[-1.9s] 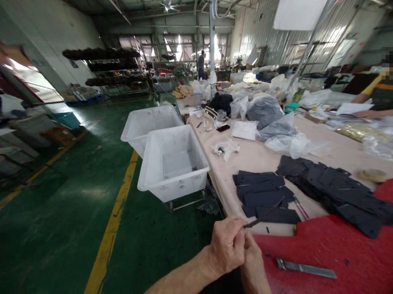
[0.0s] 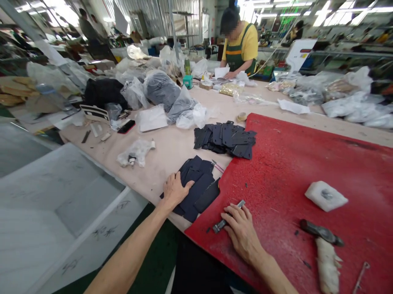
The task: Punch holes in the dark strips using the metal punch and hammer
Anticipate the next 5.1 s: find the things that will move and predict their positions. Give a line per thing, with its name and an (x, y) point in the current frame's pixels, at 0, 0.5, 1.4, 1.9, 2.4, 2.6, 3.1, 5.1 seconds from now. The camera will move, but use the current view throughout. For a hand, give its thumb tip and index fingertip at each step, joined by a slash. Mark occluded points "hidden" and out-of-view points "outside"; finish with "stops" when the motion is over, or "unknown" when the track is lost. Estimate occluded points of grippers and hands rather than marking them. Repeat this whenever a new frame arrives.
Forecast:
dark strip: (207, 197) (215, 190) (215, 179) (262, 233) (264, 232) (264, 229) (261, 243) (274, 251)
metal punch: (228, 216) (238, 223) (282, 247) (347, 263) (334, 260) (341, 264) (337, 265) outside
left hand: (190, 180)/(180, 173) (215, 196)/(213, 189) (209, 187)/(210, 183) (261, 237)/(253, 226) (262, 257)/(257, 243) (257, 255)/(256, 245) (253, 251)/(250, 246) outside
right hand: (229, 225)/(221, 216) (240, 230)/(228, 225) (282, 249)/(276, 239) (339, 269)/(333, 256) (328, 263)/(321, 249) (335, 269)/(329, 256) (331, 266)/(325, 253) outside/(383, 292)

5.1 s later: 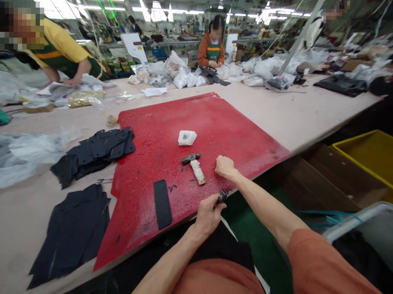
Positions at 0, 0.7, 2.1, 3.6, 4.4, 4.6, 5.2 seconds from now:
metal punch: (220, 198) (229, 194) (235, 196) (136, 217) (119, 238) (114, 241) (108, 242)
hammer with cloth-wrapped handle: (195, 167) (195, 167) (195, 167) (195, 167) (196, 167) (198, 156) (202, 153)
thin metal pin with loop: hidden (247, 176) (253, 198) (218, 162) stops
left hand: (222, 206)/(224, 205) (227, 205)/(229, 204) (231, 200)/(235, 202) (154, 213)/(150, 210) (135, 233)/(132, 230) (130, 236)/(128, 232) (126, 234)/(124, 232)
right hand: (217, 169)/(218, 165) (246, 178)/(245, 178) (263, 200)/(261, 204) (208, 216)/(202, 218) (195, 175)/(200, 169) (198, 163)/(201, 156) (202, 209)/(209, 211)

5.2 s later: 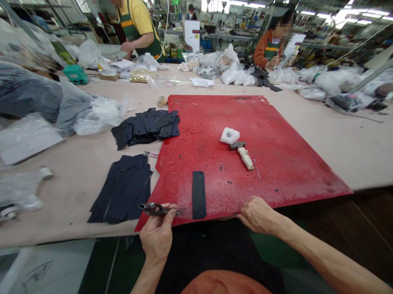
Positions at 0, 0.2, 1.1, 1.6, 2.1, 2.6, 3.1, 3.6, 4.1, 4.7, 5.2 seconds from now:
metal punch: (158, 210) (160, 204) (166, 199) (190, 194) (187, 201) (177, 199) (179, 186) (188, 166) (189, 169) stops
left hand: (173, 209)/(169, 206) (176, 204)/(171, 200) (180, 201)/(177, 197) (183, 209)/(189, 205) (181, 207)/(181, 196) (192, 203)/(193, 199) (193, 189)/(192, 185) (196, 171)/(197, 169) (196, 173)/(199, 172) stops
right hand: (238, 213)/(244, 217) (230, 186)/(228, 176) (197, 200)/(200, 180) (206, 188)/(201, 181) (205, 194)/(204, 195) (200, 198)/(197, 201) (202, 188)/(197, 193) (199, 209)/(193, 190) stops

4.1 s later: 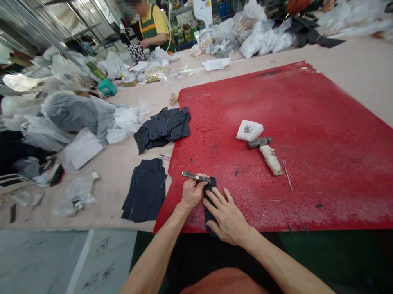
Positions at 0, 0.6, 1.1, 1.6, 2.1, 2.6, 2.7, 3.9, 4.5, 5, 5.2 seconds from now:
metal punch: (196, 177) (198, 178) (198, 178) (205, 178) (207, 177) (210, 177) stops
hammer with cloth-wrapped handle: (268, 154) (268, 154) (268, 154) (268, 154) (268, 154) (268, 154) (268, 154) (260, 149) (287, 165) (225, 174) (235, 177)
right hand: (209, 223)/(203, 200) (208, 223)/(202, 199) (208, 223)/(203, 199) (207, 223)/(202, 199) (207, 239)/(201, 217) (209, 236)/(200, 218) (212, 234)/(203, 217) (254, 169)/(257, 153) (232, 214)/(234, 168) (232, 216)/(219, 183) (244, 205)/(233, 179)

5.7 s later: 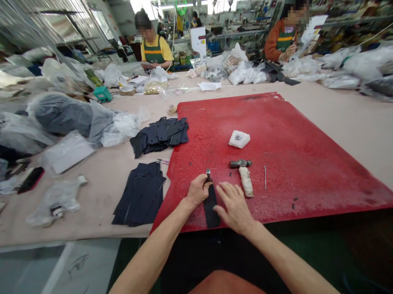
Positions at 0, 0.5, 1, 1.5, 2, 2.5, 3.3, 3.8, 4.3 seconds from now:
dark strip: (211, 205) (209, 200) (211, 177) stops
metal punch: (209, 177) (190, 171) (194, 178) (204, 182) (205, 182) (206, 182) (205, 184) (204, 182) (217, 182)
left hand: (209, 183)/(211, 183) (198, 175)/(200, 175) (202, 184)/(204, 184) (210, 188)/(214, 185) (211, 188)/(215, 185) (212, 187)/(215, 185) (213, 188)/(216, 185) (211, 187)/(215, 185) (214, 190)/(217, 184)
right hand: (218, 206)/(218, 187) (207, 219)/(208, 193) (217, 197)/(215, 181) (218, 195)/(217, 185) (217, 194)/(216, 184) (218, 194)/(217, 184) (219, 194)/(217, 184) (218, 195)/(218, 182) (216, 181)/(213, 181)

